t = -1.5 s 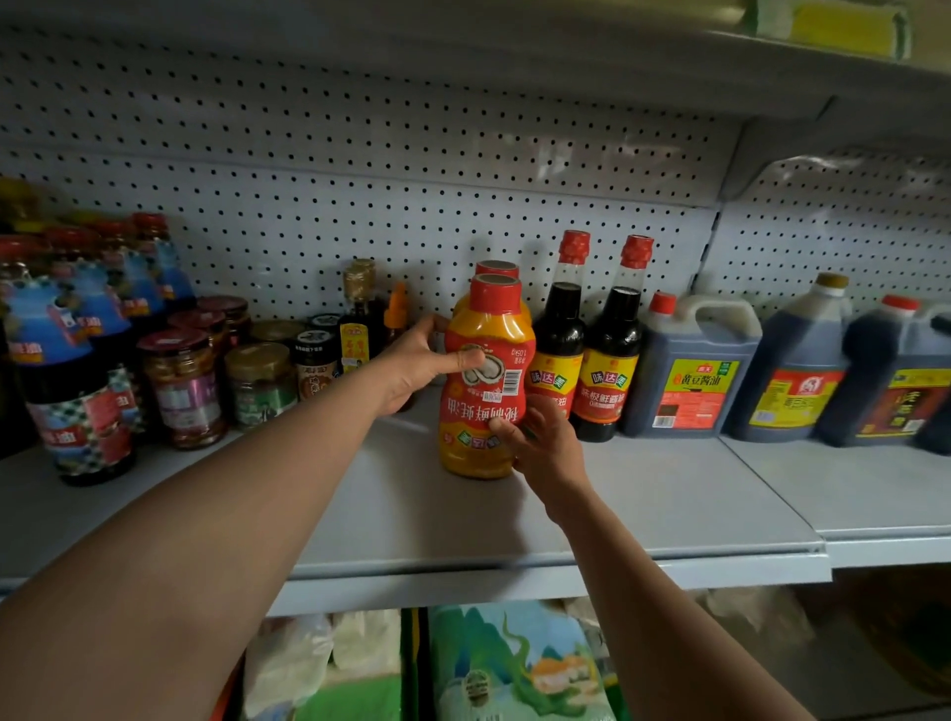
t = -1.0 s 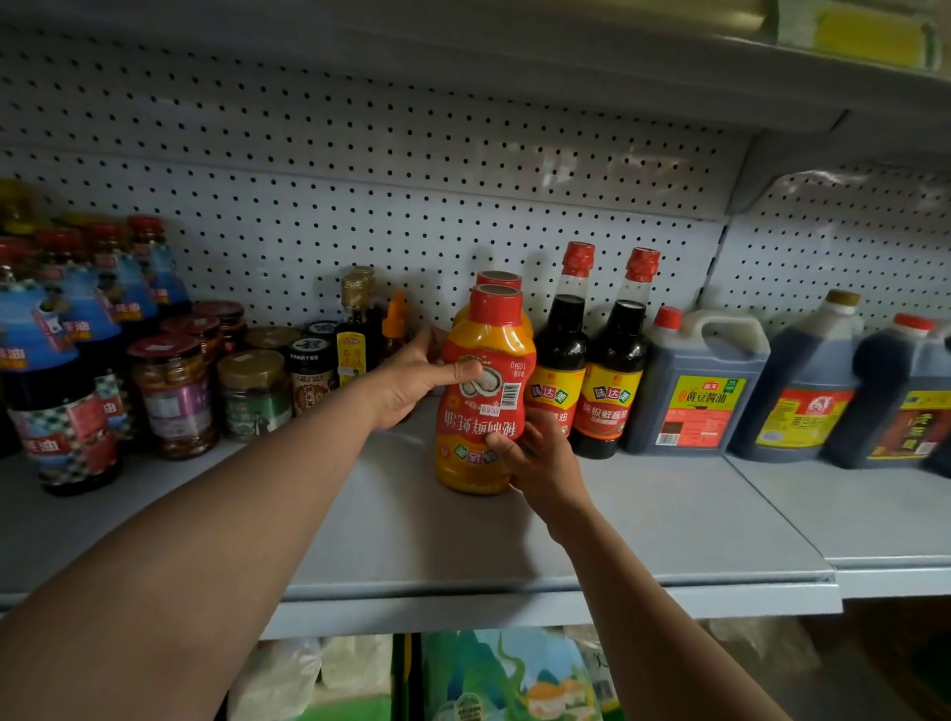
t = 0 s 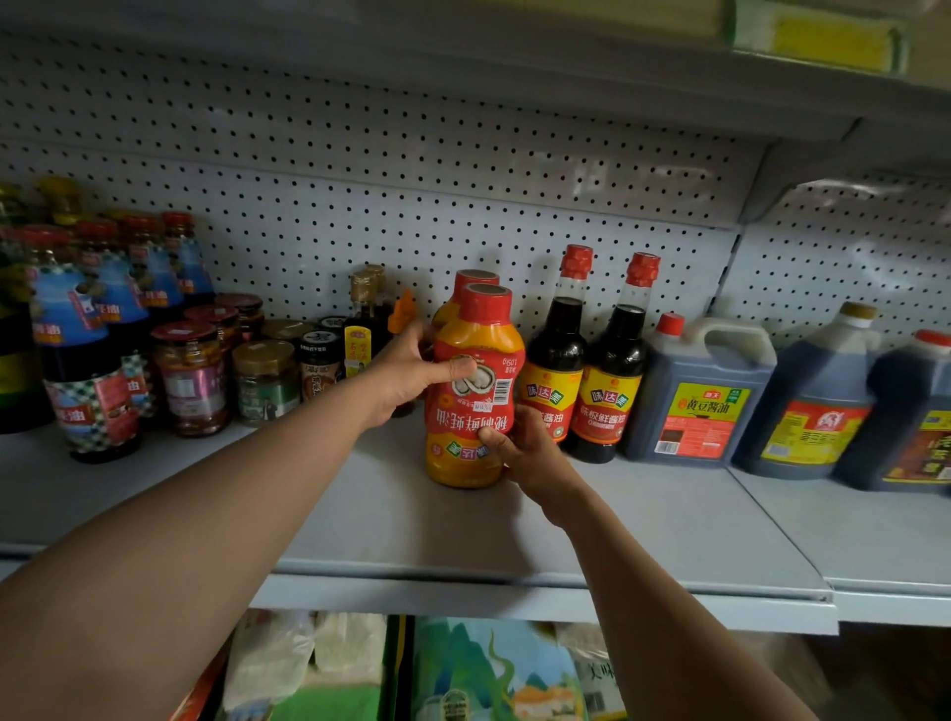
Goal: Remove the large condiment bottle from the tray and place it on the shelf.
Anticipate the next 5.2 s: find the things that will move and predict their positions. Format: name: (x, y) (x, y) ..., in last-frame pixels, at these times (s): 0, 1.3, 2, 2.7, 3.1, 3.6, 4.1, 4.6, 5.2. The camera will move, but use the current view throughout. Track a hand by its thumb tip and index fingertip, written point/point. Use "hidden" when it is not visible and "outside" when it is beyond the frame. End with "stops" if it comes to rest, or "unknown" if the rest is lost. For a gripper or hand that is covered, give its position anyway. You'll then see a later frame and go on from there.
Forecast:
yellow oyster sauce squeeze bottle: (474, 392) (468, 392) (459, 369) (454, 351) (454, 351) (455, 349) (453, 349) (436, 359) (436, 359)
yellow oyster sauce squeeze bottle: (455, 308) hidden hidden hidden hidden hidden (459, 263) (459, 263) hidden
left hand: (478, 361)/(454, 330) (473, 375)/(488, 275) (465, 365)/(474, 268) (462, 346)/(466, 256) (464, 342)/(467, 252) (462, 343)/(467, 252) (442, 347)/(414, 255) (253, 587)/(225, 508) outside
right hand: (479, 428)/(496, 407) (464, 441)/(495, 408) (455, 412)/(483, 393) (453, 390)/(480, 368) (454, 388)/(480, 366) (452, 388)/(477, 365) (454, 409)/(480, 393) (359, 601)/(407, 534) outside

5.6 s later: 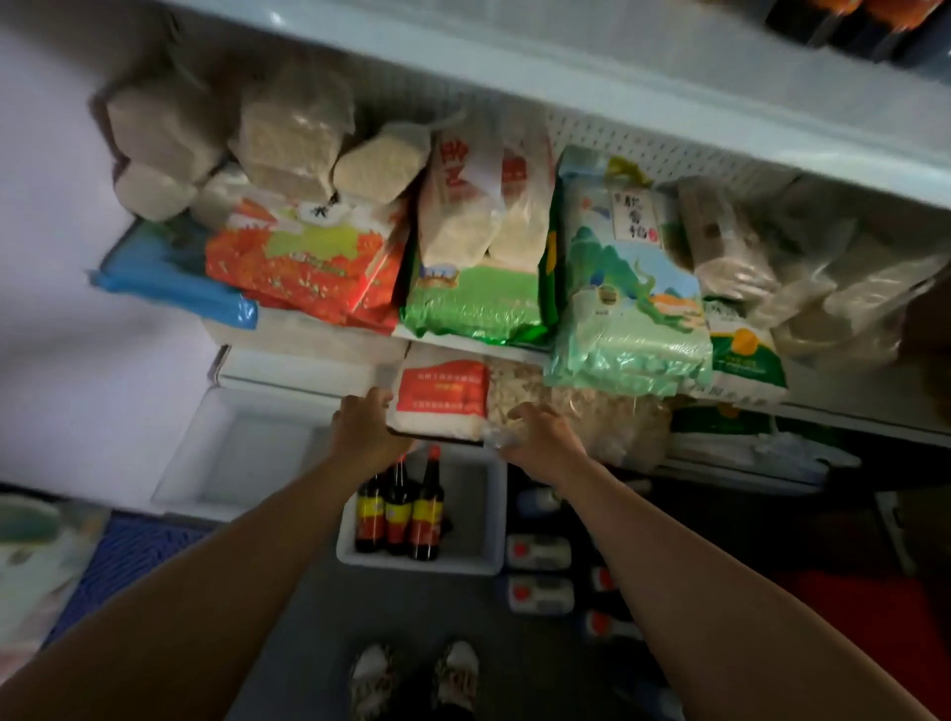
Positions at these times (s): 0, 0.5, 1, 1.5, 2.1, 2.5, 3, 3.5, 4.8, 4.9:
red-capped soy sauce bottle: (428, 510) (428, 510) (428, 510) (429, 503) (428, 502) (425, 512) (425, 526) (484, 425) outside outside
left hand: (419, 445)/(388, 399) (406, 503)/(388, 498) (419, 511)/(417, 517) (442, 475)/(426, 464) (440, 478)/(438, 476) (431, 478)/(432, 480) (430, 462)/(427, 472) (512, 326)/(502, 338) outside outside
right hand: (497, 451)/(511, 414) (458, 506)/(471, 502) (434, 513)/(434, 518) (425, 523)/(430, 518) (426, 535)/(435, 518) (429, 550)/(433, 533) (434, 555)/(429, 554) (488, 492)/(480, 475) (904, 14)/outside (899, 10)/outside

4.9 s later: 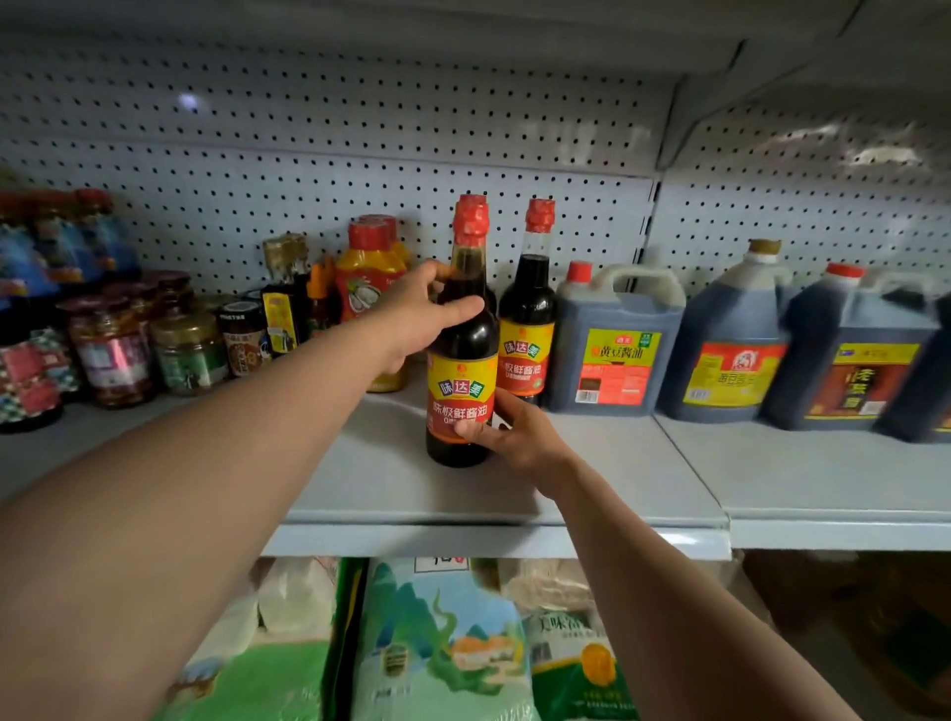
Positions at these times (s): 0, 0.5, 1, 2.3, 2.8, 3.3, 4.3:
red-capped soy sauce bottle: (528, 315) (528, 315) (528, 315) (528, 315) (526, 324) (517, 322) (509, 331)
red-capped soy sauce bottle: (462, 354) (461, 347) (458, 344) (450, 334) (453, 350) stops
left hand: (483, 298)/(462, 276) (476, 295)/(464, 271) (472, 292)/(458, 270) (469, 256)/(421, 218) (553, 231)/(522, 238) (534, 247)/(512, 246) (296, 513)/(271, 441)
right hand: (457, 424)/(464, 395) (449, 407)/(463, 379) (447, 405)/(456, 377) (527, 369)/(544, 359) (530, 367)/(546, 360) (521, 367)/(537, 360) (416, 512)/(446, 456)

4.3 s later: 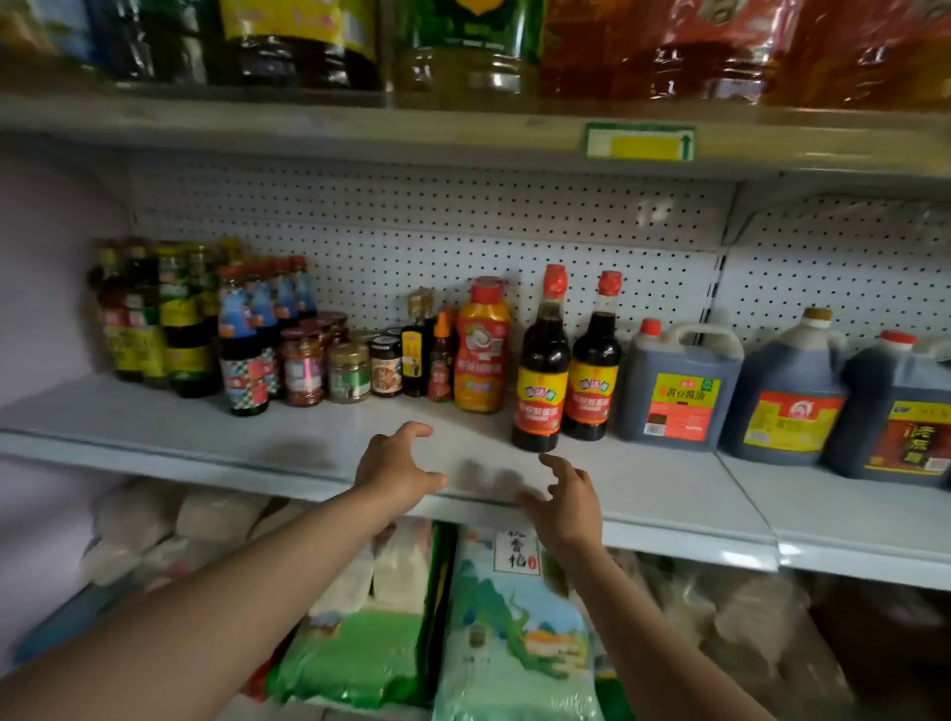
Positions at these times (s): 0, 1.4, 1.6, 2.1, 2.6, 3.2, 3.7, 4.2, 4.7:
red-capped soy sauce bottle: hidden outside outside outside outside outside outside (353, 498) (528, 403)
left hand: (445, 476)/(428, 429) outside outside outside outside outside (317, 676)/(328, 653) (398, 405)/(390, 380) (553, 345)/(529, 325)
right hand: (518, 494)/(540, 458) outside outside outside outside outside outside (353, 600)/(401, 548) (527, 476)/(542, 442)

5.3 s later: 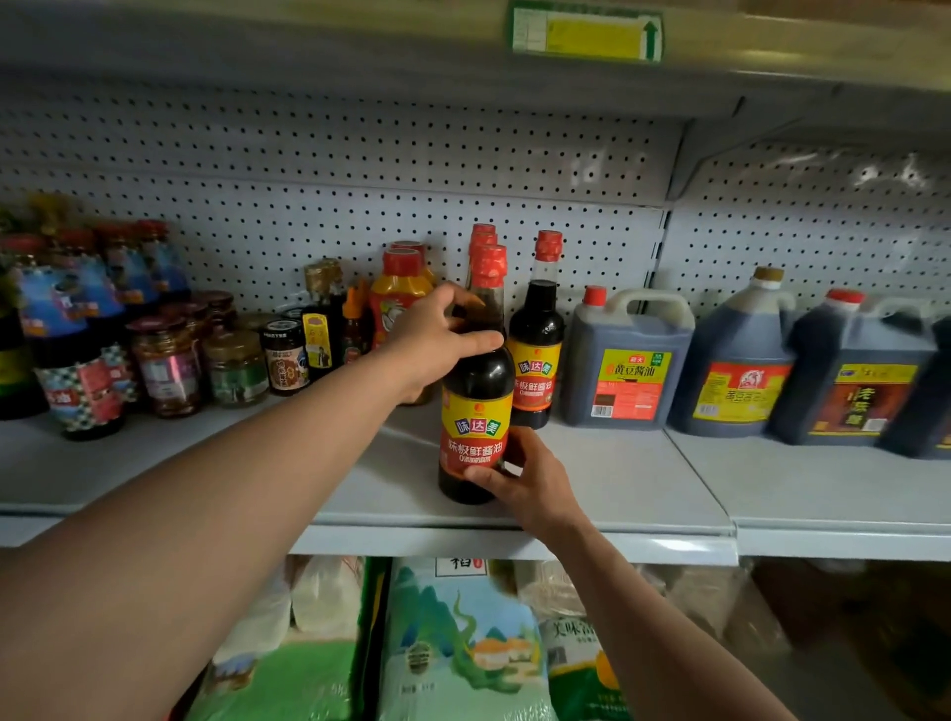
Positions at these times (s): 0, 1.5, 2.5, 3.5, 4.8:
red-capped soy sauce bottle: (475, 275) hidden (440, 330) (445, 318) hidden
red-capped soy sauce bottle: (477, 394) (474, 371) (468, 350) (466, 349) (457, 361)
left hand: (501, 341)/(483, 310) (497, 328)/(503, 227) (487, 309)/(491, 215) (486, 308)/(486, 220) (304, 548)/(293, 475)
right hand: (468, 471)/(493, 433) (467, 448)/(490, 415) (463, 418)/(487, 393) (464, 416)/(483, 393) (422, 558)/(438, 485)

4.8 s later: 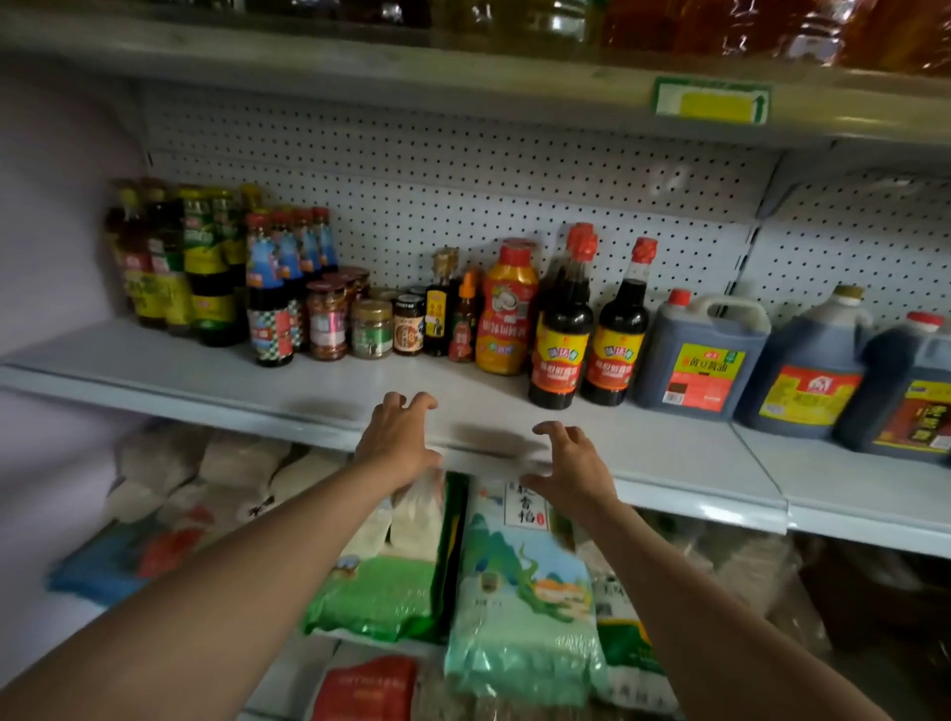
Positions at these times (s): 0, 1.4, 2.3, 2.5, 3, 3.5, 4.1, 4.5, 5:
red-capped soy sauce bottle: hidden outside outside outside outside outside (191, 657) (426, 450) (640, 371)
left hand: (440, 455)/(433, 403) outside outside outside outside outside (310, 607)/(318, 586) (463, 414)/(455, 380) (662, 359)/(634, 319)
right hand: (522, 479)/(536, 428) outside outside outside outside outside (271, 716)/(317, 704) (456, 513)/(469, 493) (623, 431)/(627, 413)

